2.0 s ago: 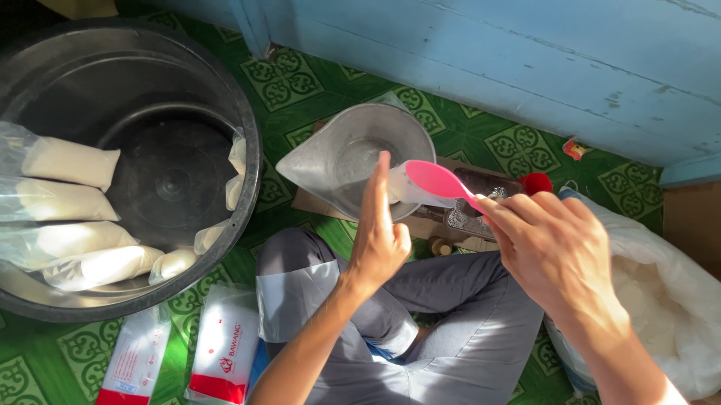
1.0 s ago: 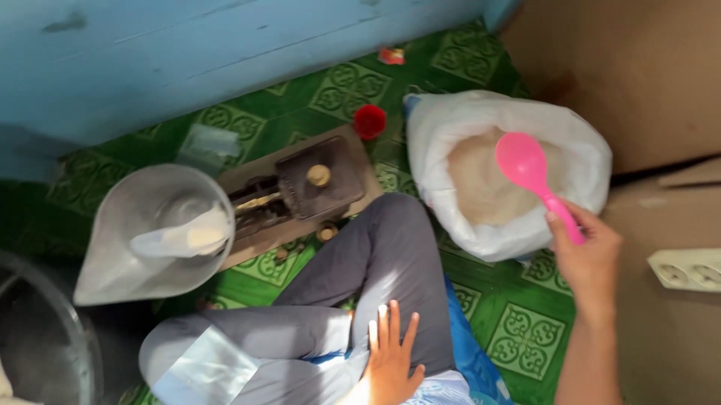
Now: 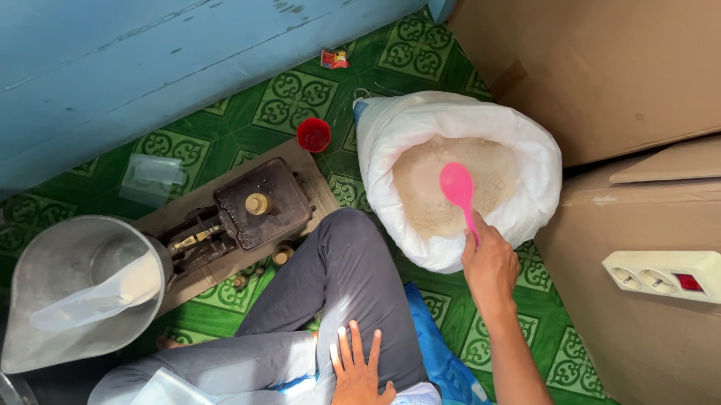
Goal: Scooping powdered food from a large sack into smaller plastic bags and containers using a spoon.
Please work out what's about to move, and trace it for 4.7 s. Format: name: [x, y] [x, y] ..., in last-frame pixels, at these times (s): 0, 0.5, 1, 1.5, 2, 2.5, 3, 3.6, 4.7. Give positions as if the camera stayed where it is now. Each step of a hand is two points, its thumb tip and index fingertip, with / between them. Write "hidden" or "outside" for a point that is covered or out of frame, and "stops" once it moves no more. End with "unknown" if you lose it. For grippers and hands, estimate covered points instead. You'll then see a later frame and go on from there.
pink plastic spoon: [462, 197] [438, 183] [462, 199] [452, 200] [448, 202] [461, 204] [441, 209] [260, 287] [127, 353]
left hand: [391, 386]/[377, 333] [391, 386]/[377, 333] [391, 385]/[377, 331] [391, 385]/[377, 332] [391, 386]/[377, 332] [390, 382]/[375, 332] [392, 383]/[378, 329] [222, 396]/[218, 373] [143, 346]/[122, 337]
right hand: [471, 236]/[474, 213] [441, 223]/[445, 201] [476, 231]/[480, 214] [475, 231]/[466, 223] [475, 233]/[461, 224] [474, 236]/[482, 221] [468, 243]/[478, 222] [302, 321]/[301, 290] [149, 371]/[160, 334]

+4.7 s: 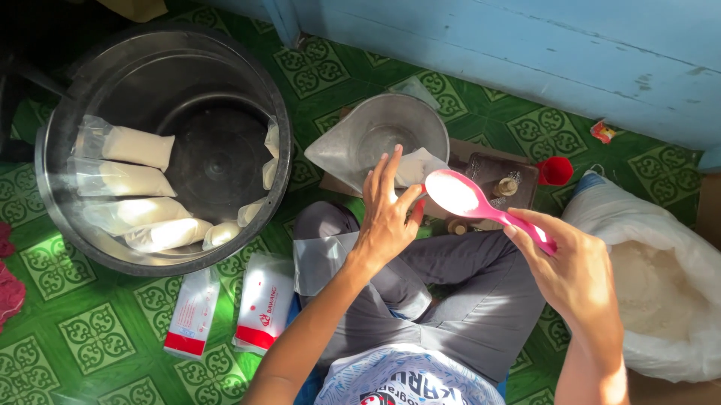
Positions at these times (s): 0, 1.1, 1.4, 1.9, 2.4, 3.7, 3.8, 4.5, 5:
pink plastic spoon: [483, 208] [463, 181] [455, 176] [444, 173] [446, 172] [447, 164] [444, 169] [443, 170] [516, 178]
left hand: [420, 205]/[421, 189] [417, 207]/[418, 192] [392, 192]/[399, 146] [397, 167]/[429, 141] [418, 148]/[424, 150] [401, 148]/[422, 135] [399, 148]/[422, 138] [393, 151]/[422, 138] [385, 174]/[381, 122]
right hand: [508, 232]/[517, 215] [489, 199]/[495, 186] [477, 191]/[483, 176] [463, 186]/[462, 169] [471, 190]/[460, 174] [478, 191]/[467, 178] [478, 193]/[462, 181] [477, 193]/[463, 183] [544, 213]/[544, 192]

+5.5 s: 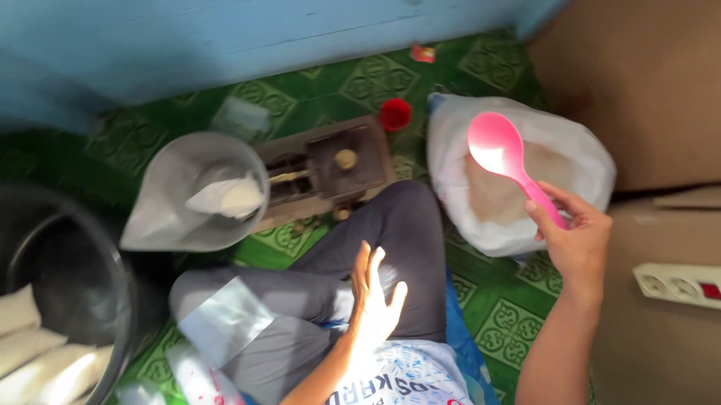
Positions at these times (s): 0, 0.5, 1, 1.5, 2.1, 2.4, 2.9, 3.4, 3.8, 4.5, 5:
pink plastic spoon: [513, 166] [546, 198] [516, 183] [528, 194] [514, 190] [515, 189] [533, 196] [532, 182] [480, 167] [307, 209] [276, 207]
left hand: [403, 287]/[379, 252] [418, 325]/[402, 275] [417, 328]/[402, 277] [416, 330]/[401, 279] [414, 328]/[407, 275] [414, 328]/[407, 275] [418, 326]/[409, 274] [428, 325]/[409, 275] [410, 292]/[402, 271] [255, 225]/[230, 198] [260, 233]/[245, 212]
right hand: [532, 209]/[541, 186] [550, 227]/[554, 213] [515, 214]/[517, 195] [530, 223]/[537, 211] [536, 220]/[519, 215] [537, 220]/[522, 215] [540, 223]/[547, 218] [551, 210]/[561, 202] [519, 197]/[527, 168] [341, 218]/[338, 198] [300, 213]/[309, 196]

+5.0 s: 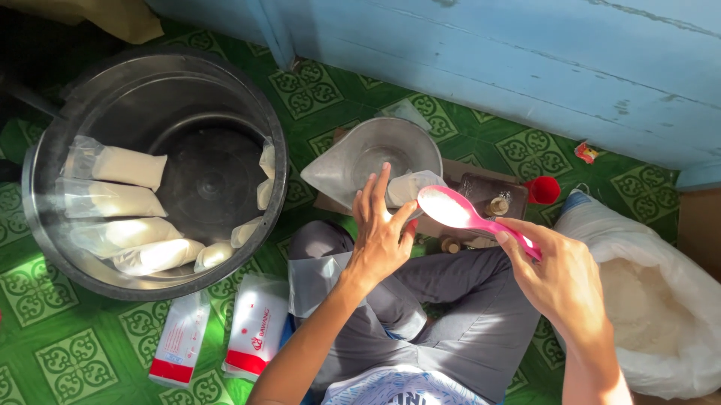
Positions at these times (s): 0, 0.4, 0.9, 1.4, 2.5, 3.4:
pink plastic spoon: [473, 219] [464, 209] [446, 195] stops
left hand: [410, 226]/[416, 204] [409, 228]/[413, 204] [402, 209]/[408, 194] [408, 171]/[415, 170] [397, 166]/[415, 167] [385, 174]/[415, 161]
right hand: [503, 237]/[504, 226] [491, 225]/[492, 215] [468, 206]/[471, 195] [458, 213]/[452, 196] [467, 220]/[460, 205] [469, 219]/[461, 206]

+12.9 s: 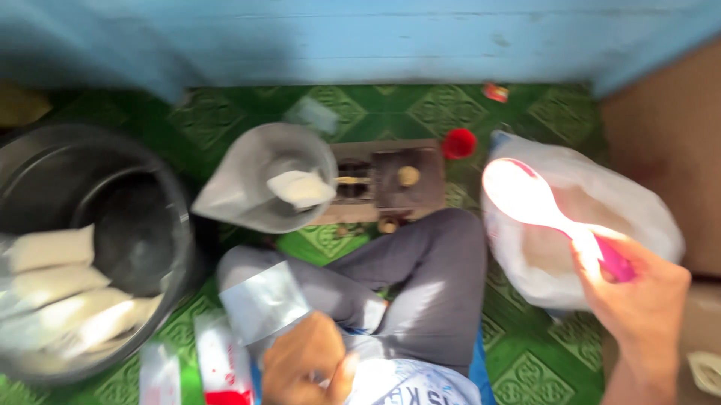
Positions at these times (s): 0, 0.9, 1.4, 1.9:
pink plastic spoon: [551, 216] [344, 205] [329, 196] [321, 189]
left hand: [355, 361]/[332, 380] [313, 222]/[300, 201] [312, 223]/[296, 201] [308, 223]/[289, 198]
right hand: [580, 249]/[593, 231] [369, 220]/[375, 199] [351, 206]/[358, 191] [342, 199]/[353, 187]

